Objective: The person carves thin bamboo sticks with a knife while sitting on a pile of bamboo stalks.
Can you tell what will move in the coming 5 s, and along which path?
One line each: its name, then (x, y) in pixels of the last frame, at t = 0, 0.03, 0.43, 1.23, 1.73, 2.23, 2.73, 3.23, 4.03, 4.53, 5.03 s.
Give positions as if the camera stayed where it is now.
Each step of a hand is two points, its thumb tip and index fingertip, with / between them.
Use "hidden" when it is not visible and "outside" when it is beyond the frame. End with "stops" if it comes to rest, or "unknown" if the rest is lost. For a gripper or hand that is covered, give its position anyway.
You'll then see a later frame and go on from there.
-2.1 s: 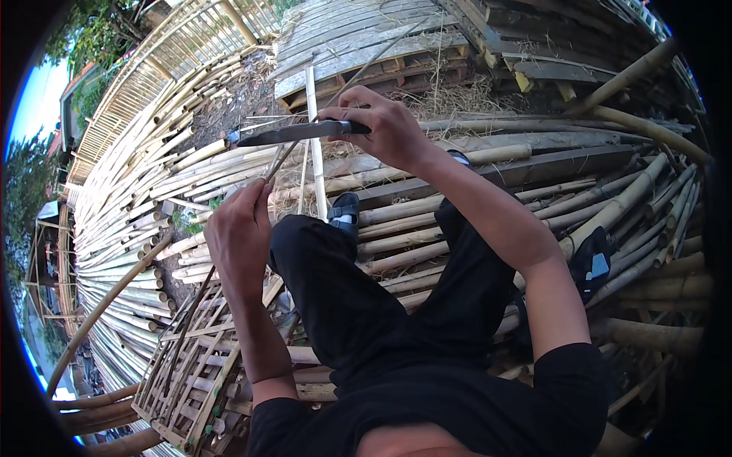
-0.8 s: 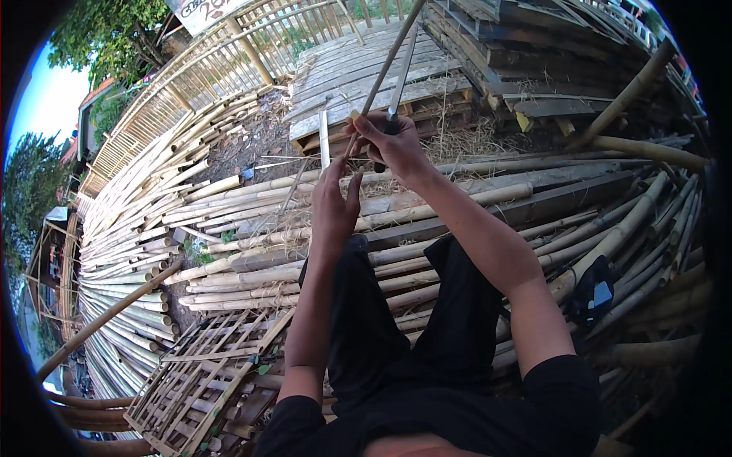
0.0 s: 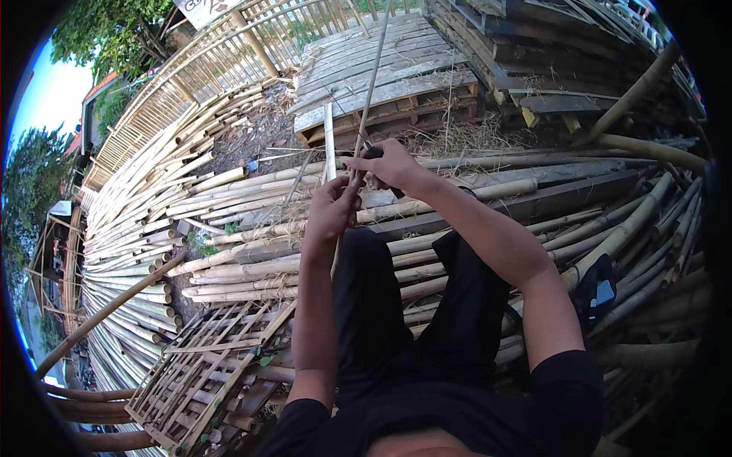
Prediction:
knife with black handle: (361, 154) (361, 154) (367, 149) (373, 169) (371, 192) (387, 150) (381, 169) (372, 195) (401, 139) (375, 166) (371, 194)
long thin bamboo stick: (363, 128) (361, 127) (355, 131) (359, 136) (362, 144) (365, 146) (364, 147) (366, 147) (359, 149) (361, 143) (366, 147)
left hand: (358, 177)/(362, 181) (360, 179)/(364, 184) (361, 188)/(368, 194) (364, 195)/(375, 198) (365, 201)/(371, 202) (369, 201)/(372, 205) (368, 202)/(371, 205) (368, 204)/(371, 207) (363, 198)/(373, 200) (362, 199)/(368, 201) (367, 203)/(371, 207)
right hand: (349, 157)/(358, 167) (350, 158)/(360, 170) (376, 167)/(397, 171) (386, 179)/(403, 182) (386, 192)/(400, 195) (403, 166)/(417, 165) (402, 174)/(414, 170) (400, 198)/(411, 192) (417, 159)/(433, 165) (388, 178)/(410, 182) (396, 201)/(412, 200)

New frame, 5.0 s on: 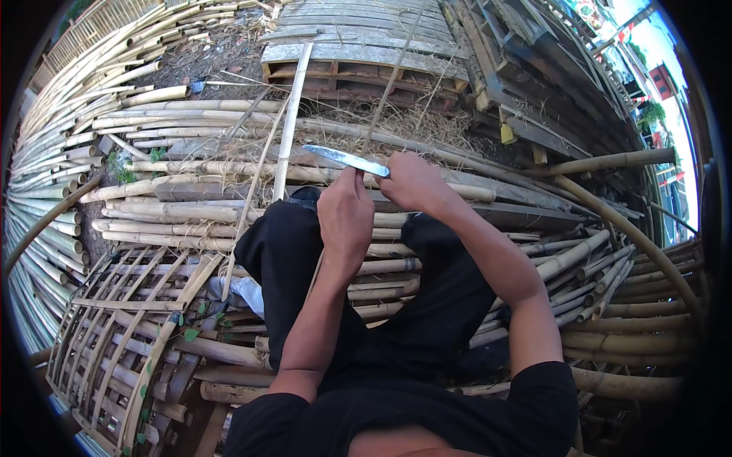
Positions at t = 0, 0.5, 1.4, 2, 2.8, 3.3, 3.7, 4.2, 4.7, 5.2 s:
knife with black handle: (355, 161) (415, 99) (400, 104) (424, 91) (421, 99) (421, 94) (367, 133) (360, 138) (356, 143) (360, 122)
left hand: (359, 174)/(360, 178) (356, 170)/(353, 176) (354, 166)/(348, 161) (352, 168)/(347, 163) (353, 171)/(354, 167) (355, 168)/(358, 168) (366, 176)/(357, 179) (369, 185)/(355, 194) (359, 190)/(354, 191) (353, 187)/(349, 191)
right hand: (383, 178)/(398, 182) (416, 126)/(428, 139) (406, 129)/(407, 86) (420, 113)/(428, 76) (415, 119)/(432, 75) (414, 115)/(418, 127) (375, 148)/(388, 156) (374, 152)/(386, 160) (370, 154)/(381, 161) (375, 137)/(384, 137)

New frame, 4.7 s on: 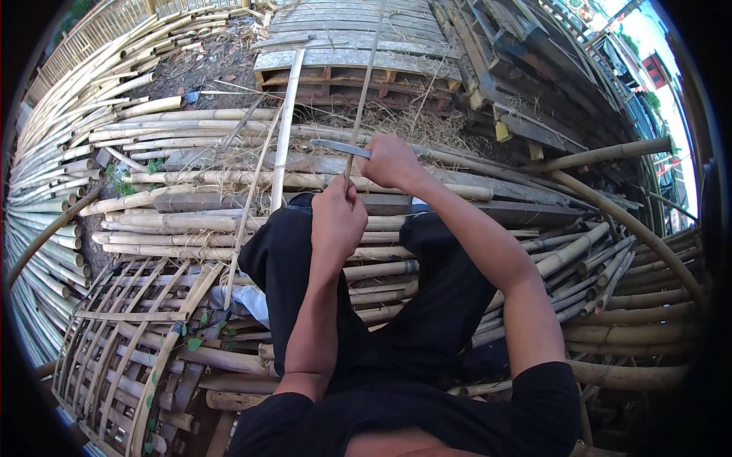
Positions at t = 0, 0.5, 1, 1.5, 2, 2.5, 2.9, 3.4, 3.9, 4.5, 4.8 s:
knife with black handle: (350, 149) (354, 127) (339, 146) (349, 131) (443, 92) (397, 96) (372, 95) (361, 118) (361, 152) (355, 169) (353, 168)
long thin bamboo stick: (359, 114) (359, 115) (354, 113) (353, 117) (344, 107) (361, 111) (360, 106) (360, 103) (377, 117) stops
left hand: (355, 195)/(350, 196) (348, 193)/(345, 196) (344, 194)/(340, 196) (345, 194)/(341, 195) (340, 188)/(325, 199) (363, 187)/(346, 202) (354, 170)/(343, 185) (353, 166)/(346, 174) (372, 188)/(362, 184) (369, 211)/(360, 198) (369, 206)/(357, 198)
right hand: (365, 159)/(376, 165) (369, 141)/(378, 141) (360, 158)/(370, 155) (366, 142)/(378, 137) (430, 113)/(440, 122) (374, 103)/(368, 121) (353, 119)/(356, 129) (366, 144)/(380, 156) (364, 165)/(382, 174) (364, 182)/(376, 181) (367, 177)/(376, 181)

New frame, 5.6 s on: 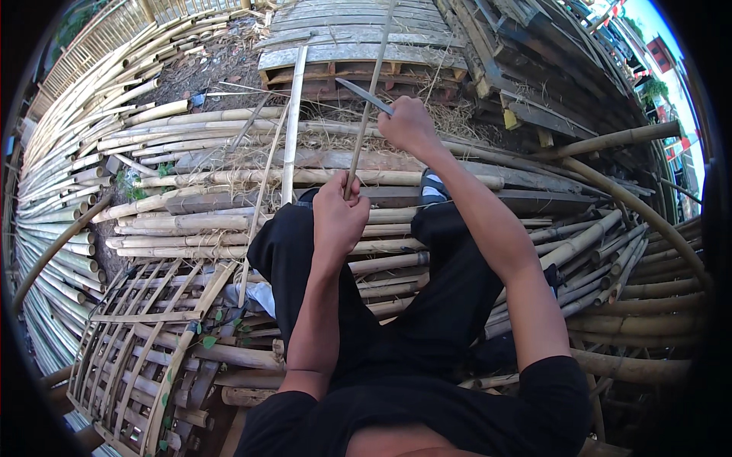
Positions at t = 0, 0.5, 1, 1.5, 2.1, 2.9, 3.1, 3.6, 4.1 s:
knife with black handle: (373, 99) (348, 166) (334, 127) (412, 92) (333, 168) (345, 155) (433, 85) (349, 165) (354, 135)
long thin bamboo stick: (366, 114) (357, 119) (338, 113) (344, 114) (347, 114) (344, 123) (350, 118) (349, 117) (340, 122)
left hand: (361, 198)/(353, 196) (356, 195)/(349, 193) (343, 194)/(337, 192) (345, 182)/(343, 198) (339, 183)/(341, 191) (341, 187)/(341, 196) (336, 188)/(338, 197) (339, 182)/(341, 186) (335, 187)/(335, 192)
right hand: (381, 115)/(392, 125) (365, 170)/(371, 170) (366, 129)/(376, 128) (408, 112)/(417, 126) (362, 178)/(373, 173) (376, 154)/(387, 157) (432, 103)/(435, 119) (370, 173)/(379, 173) (381, 136)/(394, 144)

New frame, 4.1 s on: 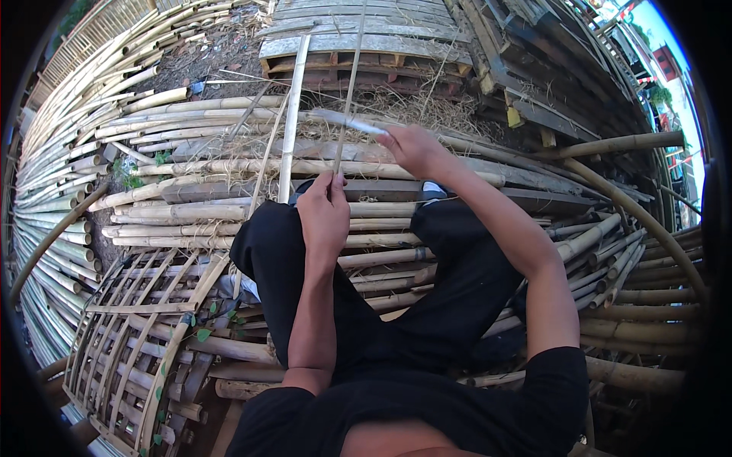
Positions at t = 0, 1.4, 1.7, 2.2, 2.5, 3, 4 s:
knife with black handle: (360, 126) (380, 113) (350, 158) (376, 114) (343, 163) (396, 94) (428, 79)
long thin bamboo stick: (347, 112) (357, 109) (355, 108) (349, 111) (349, 110) (363, 112) (366, 109)
left hand: (339, 179)/(338, 184) (341, 178)/(344, 186) (338, 181)/(339, 184) (338, 178)/(343, 185) (339, 178)/(344, 185) (346, 177)/(354, 186) (348, 180)/(356, 185)
right hand: (388, 128)/(401, 138) (406, 129)/(413, 138) (372, 158)/(385, 158) (400, 132)/(411, 142) (365, 173)/(379, 169) (413, 116)/(419, 128) (410, 94)/(403, 111)

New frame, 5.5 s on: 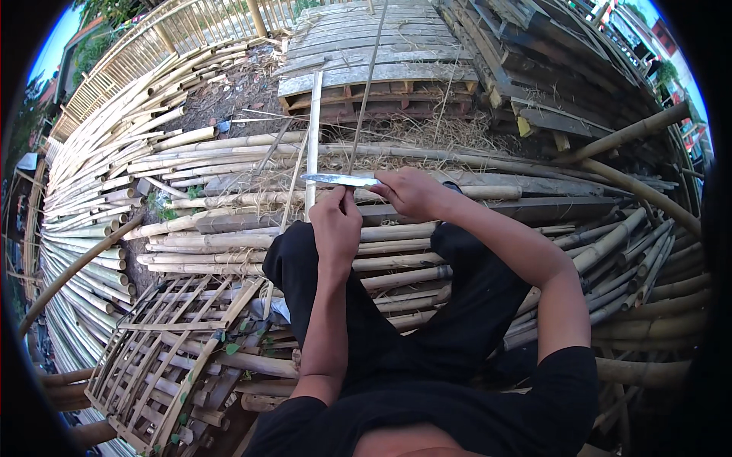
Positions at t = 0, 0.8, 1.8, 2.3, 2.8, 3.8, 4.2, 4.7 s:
knife with black handle: (350, 181) (362, 168) (400, 107) (407, 100) (462, 82) (358, 176) (408, 94) (362, 163)
long thin bamboo stick: (359, 127) (361, 128) (371, 136) (371, 134) (362, 131) (365, 124) (361, 129) (356, 128)
left hand: (349, 188)/(350, 191) (349, 193)/(350, 196) (354, 202)/(355, 201) (353, 200)/(355, 200) (344, 202)/(349, 203) (346, 188)/(356, 196) stops
right hand: (373, 187)/(386, 187) (380, 173)/(392, 175) (412, 121)/(423, 133) (412, 115)/(424, 126) (469, 92)/(472, 109) (381, 183)/(391, 182) (416, 117)/(423, 129) (386, 161)/(395, 159)

